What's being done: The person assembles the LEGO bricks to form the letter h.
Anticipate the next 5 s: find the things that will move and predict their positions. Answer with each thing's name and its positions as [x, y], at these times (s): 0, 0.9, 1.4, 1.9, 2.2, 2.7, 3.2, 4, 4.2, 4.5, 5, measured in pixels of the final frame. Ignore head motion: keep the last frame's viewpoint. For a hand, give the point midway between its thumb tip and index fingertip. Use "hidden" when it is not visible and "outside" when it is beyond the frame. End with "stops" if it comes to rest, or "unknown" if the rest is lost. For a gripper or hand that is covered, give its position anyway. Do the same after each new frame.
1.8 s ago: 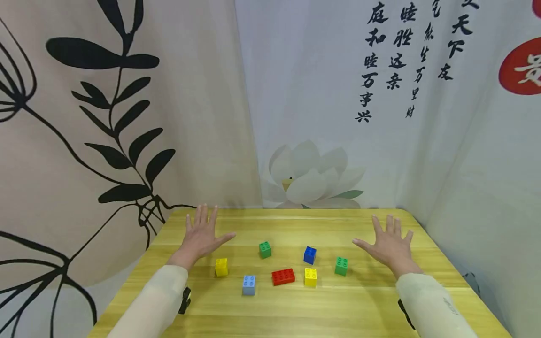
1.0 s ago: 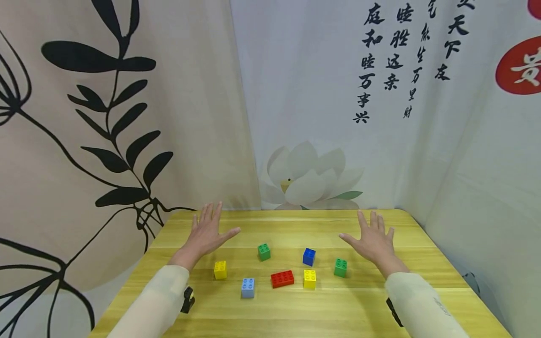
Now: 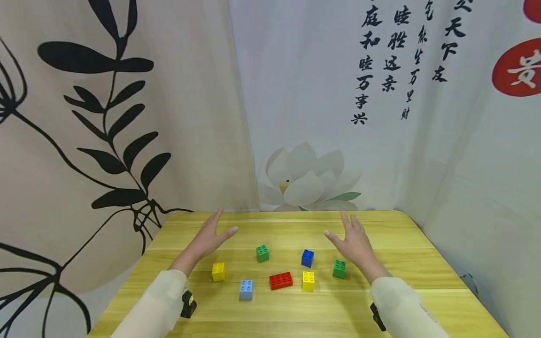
right hand: [329, 221] [317, 224] [307, 227] [293, 236] [284, 242] [267, 258] [252, 277] [245, 284] [243, 284] [242, 286] [245, 290]

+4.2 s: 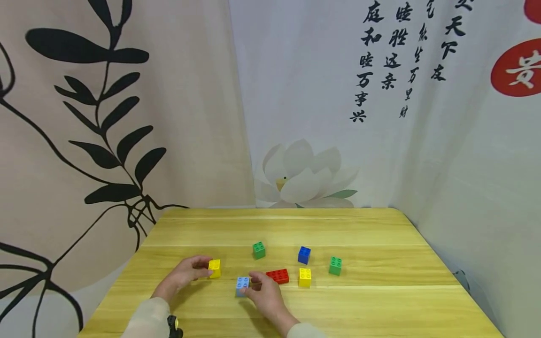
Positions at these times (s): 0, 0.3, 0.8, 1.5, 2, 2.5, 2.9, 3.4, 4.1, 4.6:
yellow square LEGO brick: [215, 269] [215, 268] [215, 268] [216, 267] [229, 258] [250, 259] [259, 263] [265, 269] [270, 278] [272, 280]
light blue square LEGO brick: [243, 286] [243, 287] [245, 290] [267, 289] [272, 290] [271, 289] [271, 289] [272, 290] [271, 294] [271, 295]
left hand: [209, 265] [208, 265] [209, 266] [210, 264] [222, 255] [243, 256] [253, 260] [259, 266] [263, 274] [265, 276]
right hand: [240, 281] [239, 283] [242, 287] [262, 287] [267, 287] stops

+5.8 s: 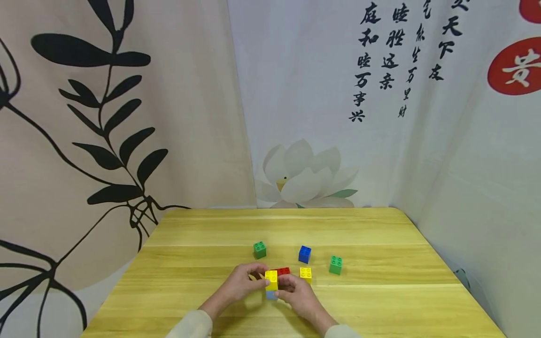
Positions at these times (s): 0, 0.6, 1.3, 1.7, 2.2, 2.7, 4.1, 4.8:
yellow square LEGO brick: [271, 280] [273, 280] [272, 280] [272, 280] [272, 280] [261, 276] [250, 273] [250, 273]
light blue square LEGO brick: [271, 295] [272, 295] [272, 295] [272, 295] [272, 295] [261, 289] [250, 286] [250, 286]
left hand: [266, 276] [267, 277] [267, 276] [267, 277] [267, 276] [256, 271] [247, 248] [281, 242]
right hand: [269, 286] [269, 286] [269, 286] [268, 287] [270, 285] [277, 283] [303, 257] [323, 245]

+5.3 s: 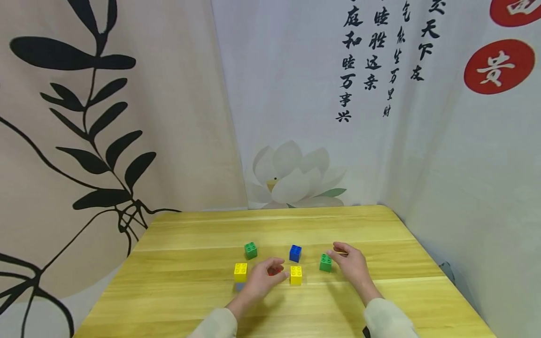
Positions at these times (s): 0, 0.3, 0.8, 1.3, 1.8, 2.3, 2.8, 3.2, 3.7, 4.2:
green square LEGO brick: [325, 263] [325, 263] [325, 263] [325, 262] [325, 263] [325, 263] [320, 262] [316, 259] [311, 261] [307, 266]
left hand: [282, 267] [286, 273] [289, 272] [290, 272] [296, 277] stops
right hand: [326, 247] [330, 251] [327, 256] [323, 258] [322, 258] [322, 259] [317, 257] [314, 256] [309, 258] [303, 263]

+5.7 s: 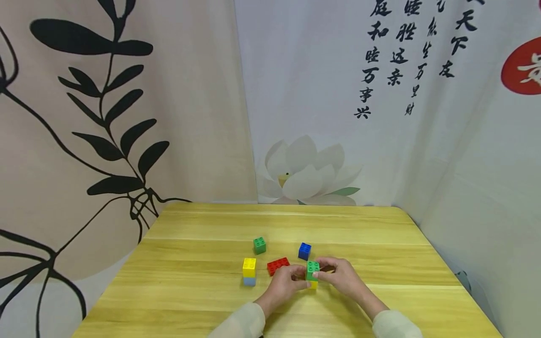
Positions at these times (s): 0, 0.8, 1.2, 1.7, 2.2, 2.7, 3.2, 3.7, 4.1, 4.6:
left hand: [306, 278] [306, 277] [307, 278] [307, 277] [307, 278] [306, 276] [304, 273] [301, 255] [295, 239] [267, 223]
right hand: [307, 268] [309, 267] [309, 267] [308, 268] [308, 267] [310, 265] [312, 261] [316, 250] [313, 242] [297, 236]

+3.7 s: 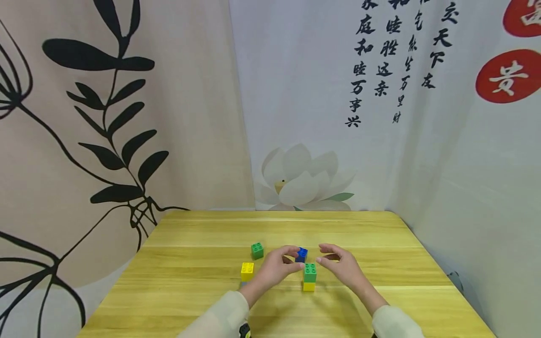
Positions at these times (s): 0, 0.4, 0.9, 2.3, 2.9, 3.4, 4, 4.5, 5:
left hand: [297, 256] [292, 241] [264, 226] [235, 254] [237, 259] [239, 261] [240, 263] stops
right hand: [312, 251] [309, 244] [294, 238] [267, 270] [271, 269] [272, 271] [271, 271] stops

